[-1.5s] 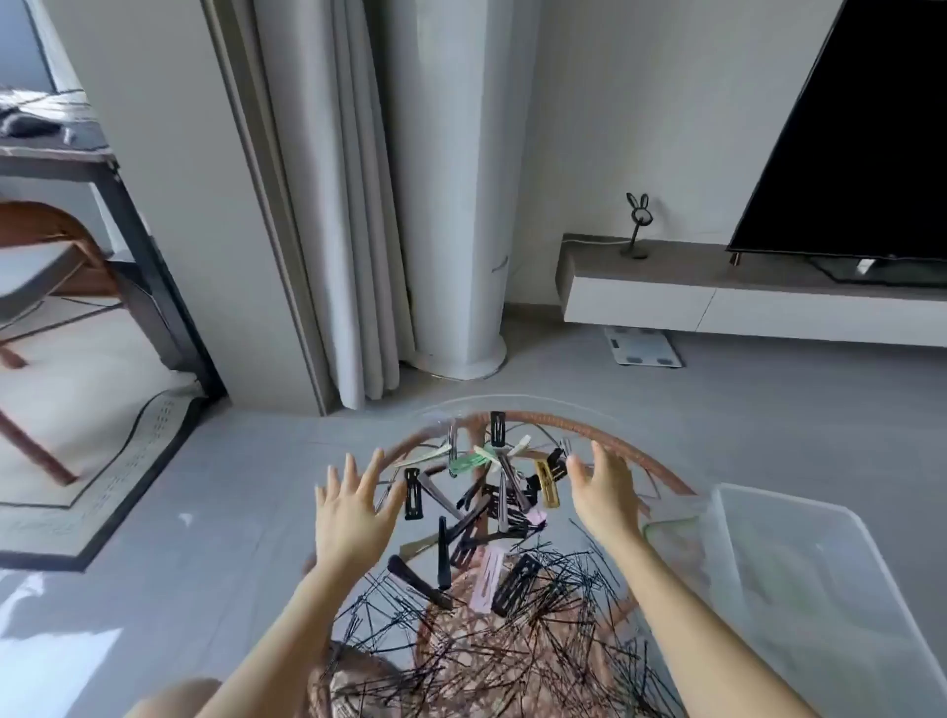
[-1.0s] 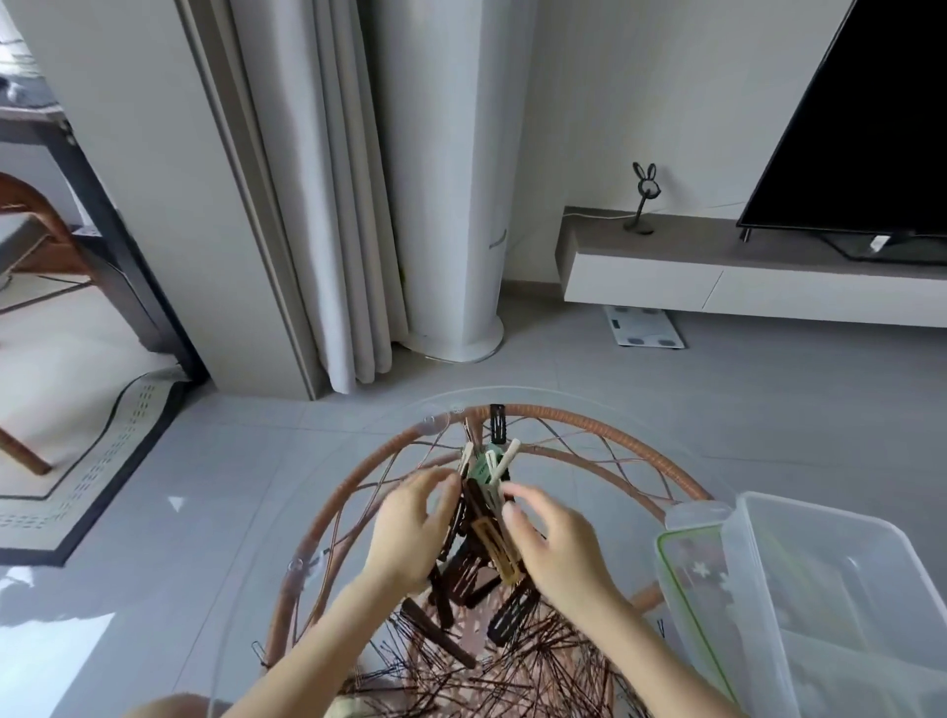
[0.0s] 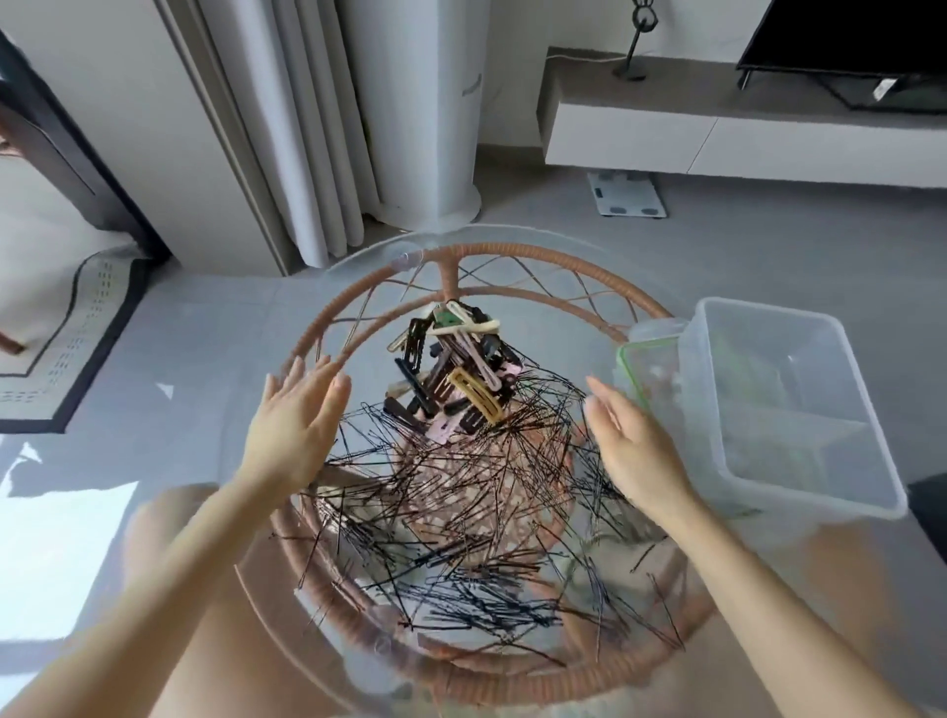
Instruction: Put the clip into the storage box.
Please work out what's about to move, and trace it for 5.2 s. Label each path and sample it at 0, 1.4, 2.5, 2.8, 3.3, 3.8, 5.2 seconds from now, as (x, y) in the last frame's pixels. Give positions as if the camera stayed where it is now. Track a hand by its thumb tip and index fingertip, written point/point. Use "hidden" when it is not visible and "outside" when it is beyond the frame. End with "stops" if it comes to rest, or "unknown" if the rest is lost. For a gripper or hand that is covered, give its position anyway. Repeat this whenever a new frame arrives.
clear plastic storage box: (784, 412) (784, 412) (784, 412) (784, 412) (784, 412) (784, 412) (702, 344)
green-rimmed box lid: (681, 407) (681, 407) (681, 407) (681, 407) (681, 407) (681, 407) (663, 383)
pile of black hairpins: (481, 518) (466, 495) (503, 463) (486, 485) (488, 477) (482, 453) (482, 453)
left hand: (349, 376)/(348, 353) (567, 570)/(564, 532) (504, 509)/(473, 410) (440, 624)/(443, 473) (493, 525)/(464, 409) (421, 379)/(396, 334) (406, 331)/(404, 318)
right hand: (585, 397)/(583, 377) (617, 519)/(597, 482) (495, 548)/(542, 432) outside/(544, 525) (483, 542)/(491, 409) (556, 340)/(557, 327) (651, 364)/(646, 367)

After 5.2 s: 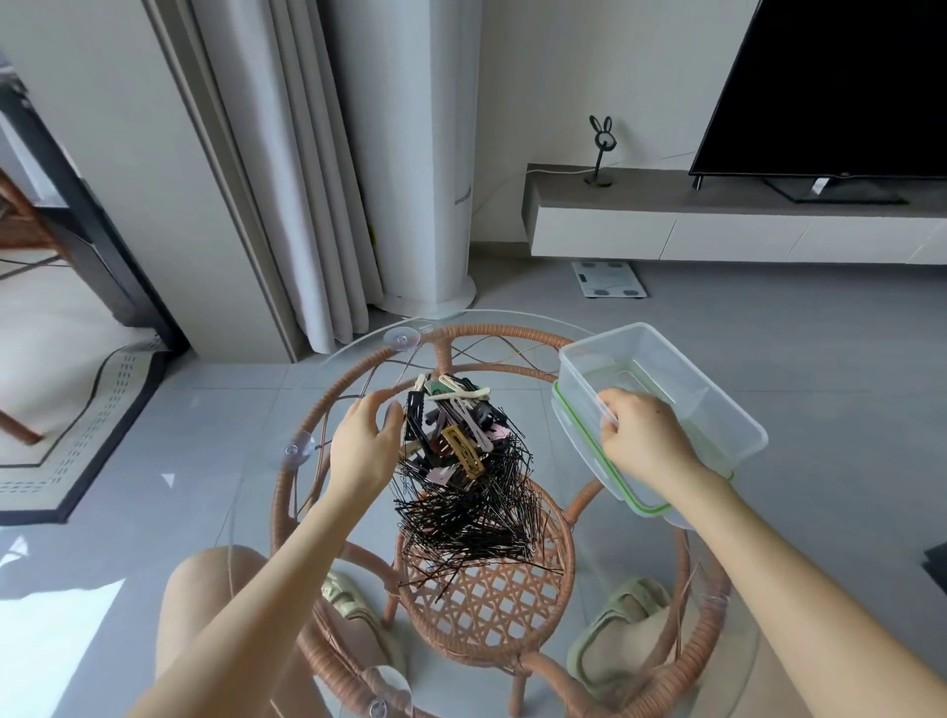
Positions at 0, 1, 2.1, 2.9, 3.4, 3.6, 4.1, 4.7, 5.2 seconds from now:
green hair clip: (440, 388) (440, 388) hidden (457, 385) (434, 386) (445, 350) (597, 305) (620, 361) (620, 361)
short pink hair clip: (499, 432) (499, 432) hidden hidden hidden (488, 412) (493, 397) stops
cream hair clip: (460, 395) (476, 327) (608, 375) (608, 375) (608, 375) (608, 375) hidden hidden hidden
black rectangular hair clip: (414, 413) (417, 406) (555, 340) (626, 405) (626, 405) (626, 405) (626, 405) hidden hidden
left hand: (400, 401)/(399, 390) (411, 404)/(400, 410) (546, 330)/(538, 346) (411, 406)/(454, 377) (421, 407)/(431, 370) (425, 405)/(444, 372) (455, 406)/(435, 394) (439, 392)/(425, 398) (545, 297)/(523, 308)
right hand: (619, 422)/(614, 425) (467, 354)/(476, 354) (680, 337)/(676, 332) (461, 414)/(475, 366) (445, 399)/(454, 392) (463, 370)/(469, 367) (608, 325)/(633, 336) (634, 340)/(634, 355) (686, 355)/(678, 361)

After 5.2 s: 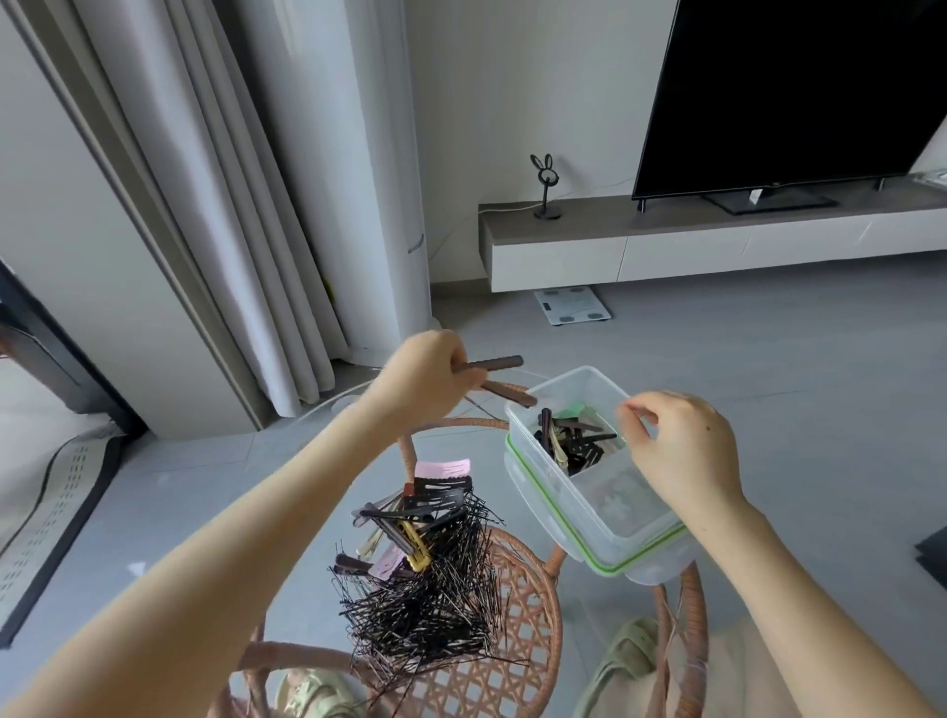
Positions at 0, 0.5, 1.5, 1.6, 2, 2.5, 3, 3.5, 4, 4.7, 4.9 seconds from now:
yellow hair clip: (414, 545) (414, 545) (414, 545) (414, 545) (414, 545) (414, 545) (414, 545) (428, 547) (459, 499) (566, 461) (566, 461)
short pink hair clip: (442, 469) (442, 469) (440, 455) (450, 445) (590, 371) (593, 403) (596, 437) stops
left hand: (479, 364)/(458, 378) (464, 421)/(463, 407) (389, 495)/(368, 504) (382, 490)/(362, 509) (452, 411)/(432, 431) (541, 390)/(535, 404) (383, 518)/(361, 513) (390, 540)/(373, 539) (366, 465)/(371, 469) (553, 379)/(560, 394) (494, 385)/(506, 391)
right hand: (631, 406)/(625, 411) (541, 451)/(538, 443) (433, 475)/(454, 473) (437, 463)/(459, 466) (564, 391)/(589, 404) (625, 386)/(607, 389) (397, 537)/(398, 461) (403, 543)/(411, 519) (429, 467)/(438, 468) (599, 375)/(600, 401) (594, 375)/(594, 393)

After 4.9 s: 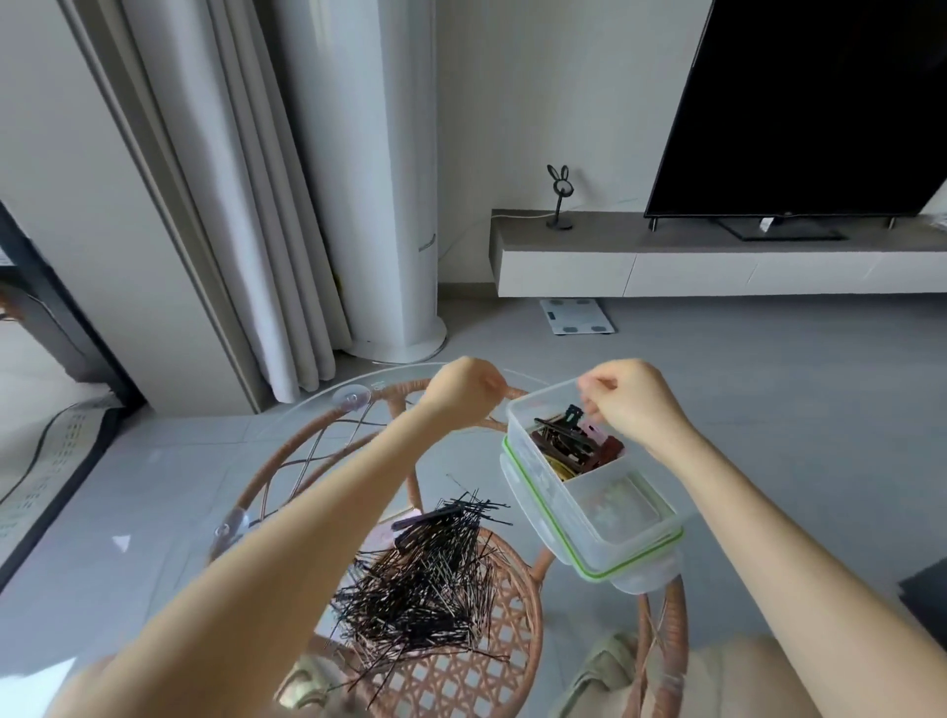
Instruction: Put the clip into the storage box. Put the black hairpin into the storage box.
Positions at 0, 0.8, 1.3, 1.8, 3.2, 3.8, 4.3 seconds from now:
pile of black hairpins: (419, 588) (419, 588) (419, 588) (419, 588) (418, 591) (418, 609) (415, 605)
long pink hair clip: (388, 531) (392, 528) (412, 426) (573, 456) stops
left hand: (493, 386)/(504, 393) (386, 530)/(384, 511) (398, 448)/(369, 463) (536, 414)/(529, 398) (350, 545)/(349, 507) (400, 529)/(405, 497) (409, 682)/(393, 541)
right hand: (591, 384)/(591, 402) (386, 524)/(397, 517) (497, 397)/(493, 396) (605, 365)/(597, 357) (450, 519)/(467, 475) (436, 655)/(455, 540) (415, 686)/(457, 532)

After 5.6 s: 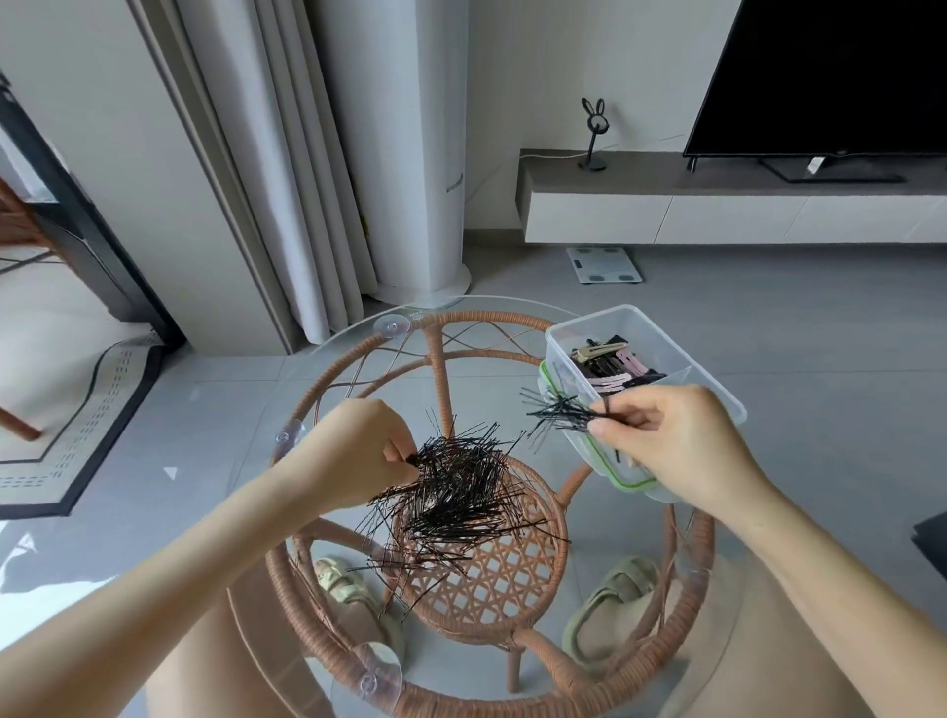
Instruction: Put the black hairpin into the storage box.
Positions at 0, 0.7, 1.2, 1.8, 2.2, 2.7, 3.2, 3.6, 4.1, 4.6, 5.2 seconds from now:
pile of black hairpins: (456, 493) (465, 482) (539, 493) (539, 493) (539, 493) (463, 502) (457, 511) (451, 492) (454, 491) (468, 486) (468, 486)
left hand: (421, 462)/(420, 450) (450, 431)/(447, 422) (630, 381)/(607, 380) (659, 399)/(645, 399) (590, 362)/(587, 365) (462, 428)/(482, 439) (451, 608)/(437, 461) (439, 524)/(450, 475) (422, 475)/(419, 462) (448, 430)/(443, 416) (601, 367)/(596, 358)
right hand: (588, 426)/(586, 408) (644, 421)/(630, 408) (724, 385)/(709, 389) (729, 394)/(721, 403) (655, 423)/(652, 410) (481, 445)/(488, 414) (480, 566)/(489, 449) (486, 502)/(472, 474) (511, 458)/(509, 457) (667, 389)/(664, 389) (697, 367)/(684, 364)

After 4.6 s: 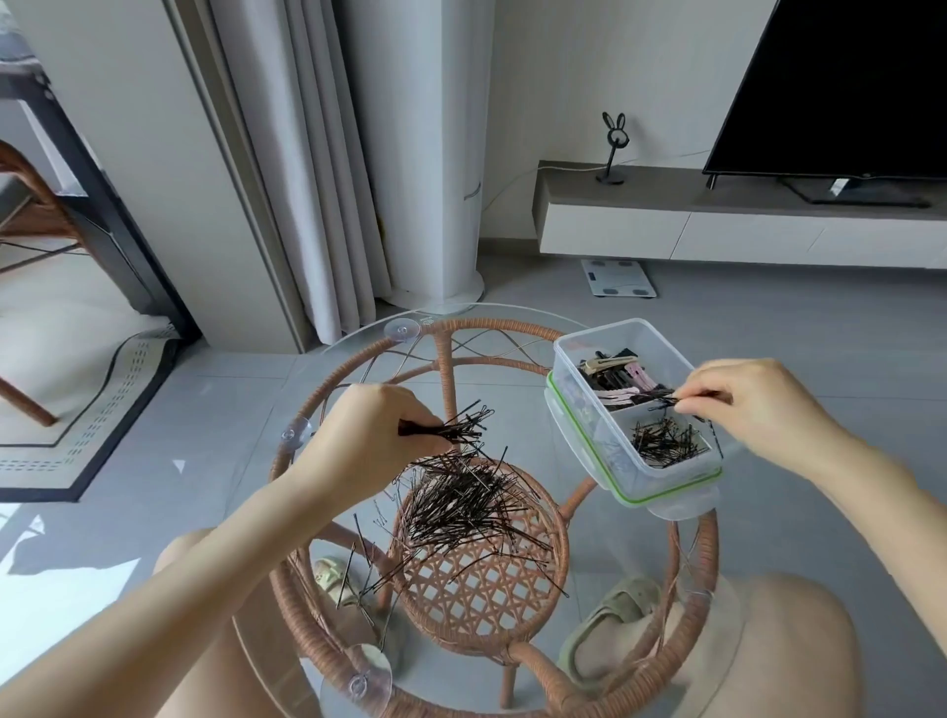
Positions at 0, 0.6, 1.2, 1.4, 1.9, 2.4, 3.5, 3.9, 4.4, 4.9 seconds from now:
pile of black hairpins: (459, 506) (459, 506) (459, 506) (459, 506) (459, 506) (452, 509) (460, 521) (450, 526) (452, 513) (461, 508)
left hand: (452, 438)/(448, 423) (610, 381)/(605, 372) (665, 437)/(667, 441) (673, 447)/(676, 440) (517, 386)/(526, 380) (441, 436)/(434, 409) (419, 463)/(417, 454) (440, 580)/(447, 452) (421, 513)/(413, 498) (419, 480)/(416, 474)
right hand: (677, 407)/(674, 407) (708, 386)/(695, 383) (744, 398)/(728, 395) (736, 399)/(721, 398) (617, 436)/(594, 423) (468, 429)/(473, 407) (489, 473)/(491, 454) (452, 578)/(452, 459) (481, 497)/(475, 487) (549, 444)/(545, 431)

